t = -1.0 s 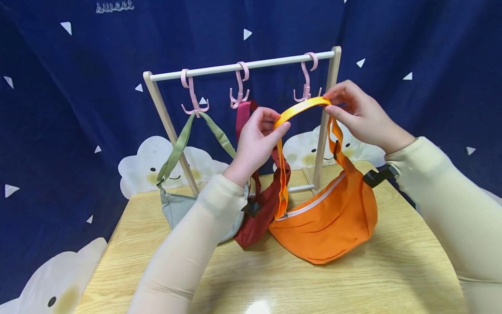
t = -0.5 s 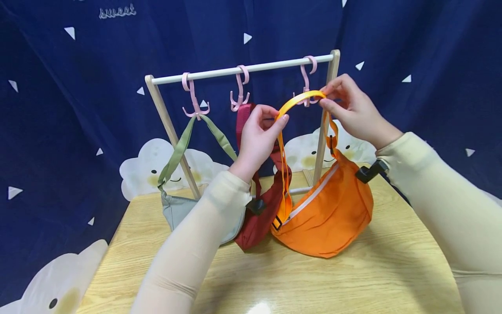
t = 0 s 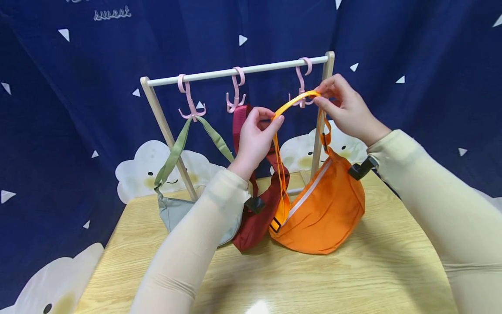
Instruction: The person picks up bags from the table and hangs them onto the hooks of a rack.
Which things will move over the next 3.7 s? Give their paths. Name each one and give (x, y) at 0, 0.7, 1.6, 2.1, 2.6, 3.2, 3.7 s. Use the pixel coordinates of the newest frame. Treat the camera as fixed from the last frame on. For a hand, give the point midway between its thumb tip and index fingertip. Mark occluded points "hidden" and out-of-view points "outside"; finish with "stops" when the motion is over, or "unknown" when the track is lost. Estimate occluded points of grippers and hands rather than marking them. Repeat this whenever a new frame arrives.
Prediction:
left hand: (280, 117) (279, 122) (280, 121) (282, 122) (283, 124) (281, 127) (280, 130)
right hand: (318, 95) (317, 88) (317, 89) (315, 93) (314, 96) (313, 102) (311, 107)

